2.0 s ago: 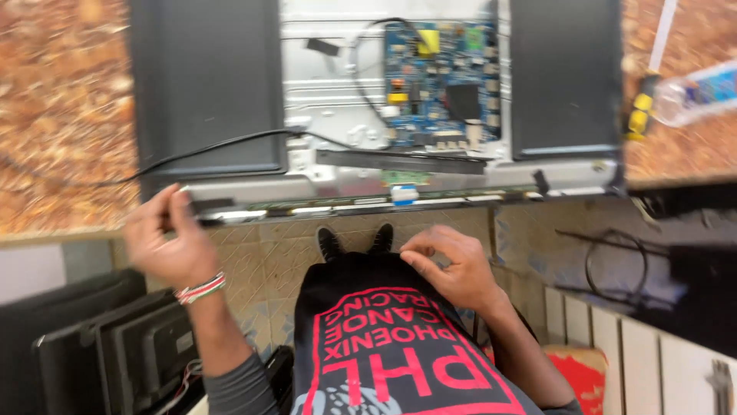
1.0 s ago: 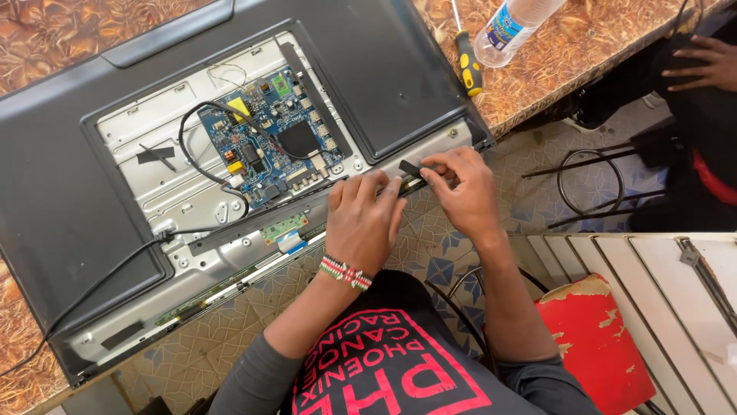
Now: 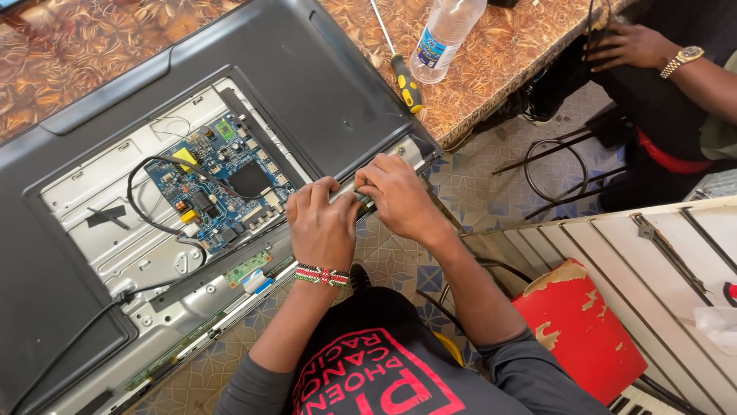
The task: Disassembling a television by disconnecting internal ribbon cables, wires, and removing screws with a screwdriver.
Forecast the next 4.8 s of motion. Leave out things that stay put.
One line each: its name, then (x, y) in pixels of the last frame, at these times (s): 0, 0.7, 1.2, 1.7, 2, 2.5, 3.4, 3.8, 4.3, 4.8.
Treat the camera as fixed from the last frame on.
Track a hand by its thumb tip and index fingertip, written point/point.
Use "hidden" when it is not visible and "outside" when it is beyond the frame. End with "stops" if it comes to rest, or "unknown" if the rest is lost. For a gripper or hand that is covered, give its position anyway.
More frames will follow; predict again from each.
short black tape piece: hidden hidden hidden hidden hidden (369, 193) hidden hidden hidden (390, 159)
left hand: (360, 202)/(350, 201) (356, 200)/(347, 205) (355, 201)/(347, 206) (355, 200)/(347, 206) (354, 200)/(347, 205) (355, 200)/(346, 205) (355, 200)/(346, 205) (354, 200)/(347, 204) (355, 200)/(346, 206) (364, 228)/(356, 226)
right hand: (359, 186)/(360, 187) (359, 190)/(363, 191) (361, 191)/(368, 194) (362, 192)/(369, 193) (365, 193)/(372, 193) (369, 191)/(375, 191) (374, 190)/(372, 189) (386, 187)/(384, 189) (402, 176)/(400, 175) (377, 168)/(383, 155)

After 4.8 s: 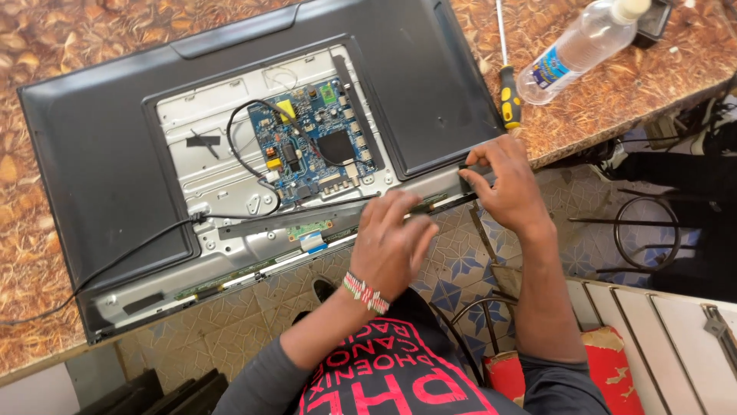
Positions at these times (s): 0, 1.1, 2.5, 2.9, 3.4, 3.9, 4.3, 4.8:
short black tape piece: (476, 168) (466, 179) stops
long black plastic strip: (297, 218) (297, 218) (265, 234) (273, 228) (271, 232) (233, 258) (190, 294) (149, 321)
yellow and black screwdriver: (507, 69) (507, 69) (507, 69) (507, 69) (510, 67) (413, 122) (67, 255) (83, 225)
left hand: (436, 227)/(426, 222) (305, 295)/(313, 287) (207, 244)/(201, 232) (220, 238)/(209, 231) (225, 238)/(215, 226) (221, 241)/(208, 227) stops
right hand: (460, 173)/(470, 162) (489, 151)/(492, 148) (365, 195)/(365, 187) (379, 182)/(385, 168) (515, 91)/(528, 103) (435, 57)/(407, 62) outside outside/(25, 200)

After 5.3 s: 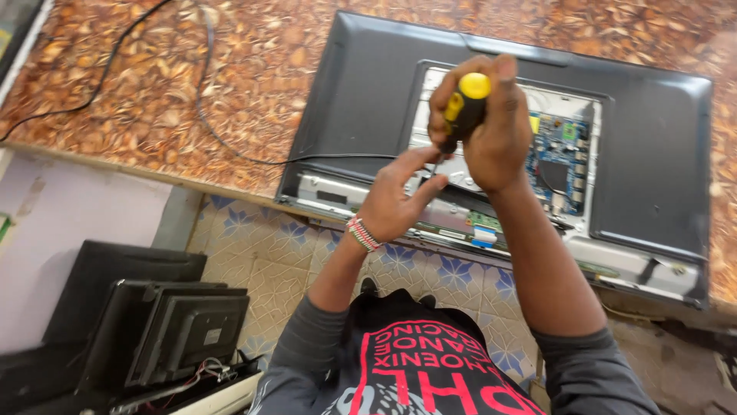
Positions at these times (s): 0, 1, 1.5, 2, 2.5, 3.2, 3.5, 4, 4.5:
yellow and black screwdriver: (458, 121) (450, 129) (452, 127) (453, 141) (455, 125) (430, 124) (461, 120) (467, 131) (571, 130)
left hand: (444, 176)/(448, 146) (419, 191)/(419, 174) (418, 184)/(422, 173) (417, 183)/(419, 174) (419, 183)/(419, 170) (493, 135)/(420, 93) (444, 159)/(431, 118) (426, 196)/(415, 182) (416, 188)/(422, 186)
right hand: (510, 65)/(444, 100) (431, 156)/(419, 146) (429, 166)/(427, 156) (427, 171)/(431, 166) (429, 159)/(416, 156) (427, 172)/(449, 177) (431, 165)/(424, 158) (433, 158)/(426, 155) (503, 158)/(479, 150)

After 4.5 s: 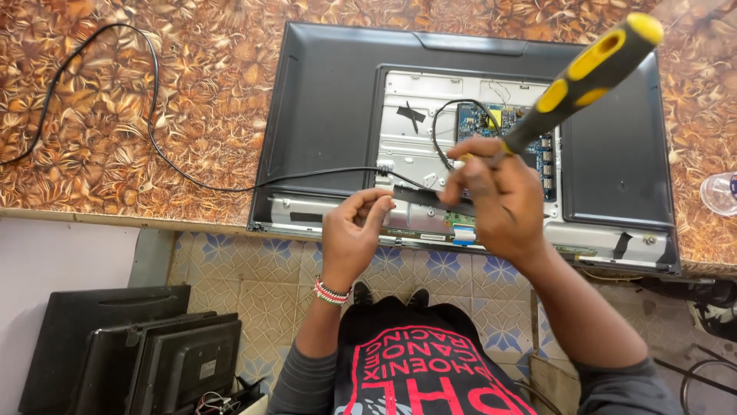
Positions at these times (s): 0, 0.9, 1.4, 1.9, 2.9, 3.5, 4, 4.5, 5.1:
yellow and black screwdriver: (532, 124) (455, 240) outside outside outside outside outside hidden hidden
left hand: (390, 200)/(395, 196) (447, 251)/(442, 281) (654, 215)/(635, 215) outside outside outside unknown
right hand: (470, 163)/(446, 157) (454, 262)/(455, 257) outside outside outside outside unknown

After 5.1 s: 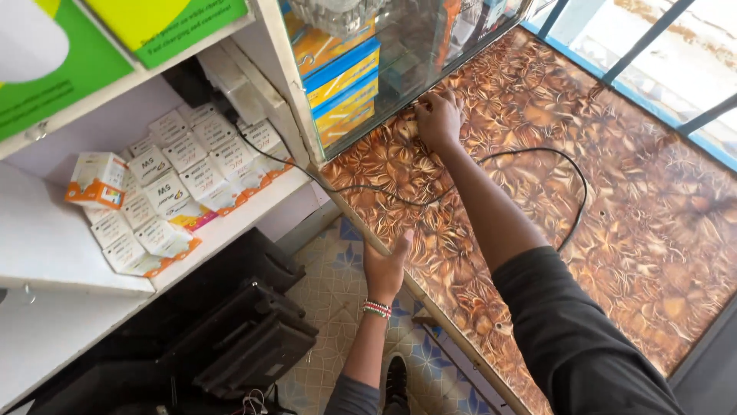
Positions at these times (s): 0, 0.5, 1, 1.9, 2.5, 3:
left hand: (410, 232)/(372, 217) (388, 242)/(366, 232) (387, 241)/(375, 236) (386, 243)/(373, 235) stops
right hand: (415, 109)/(420, 102) (375, 119)/(381, 117) (375, 122)/(381, 117) (382, 124)/(371, 121) (363, 142)/(364, 132) (376, 149)/(364, 135)

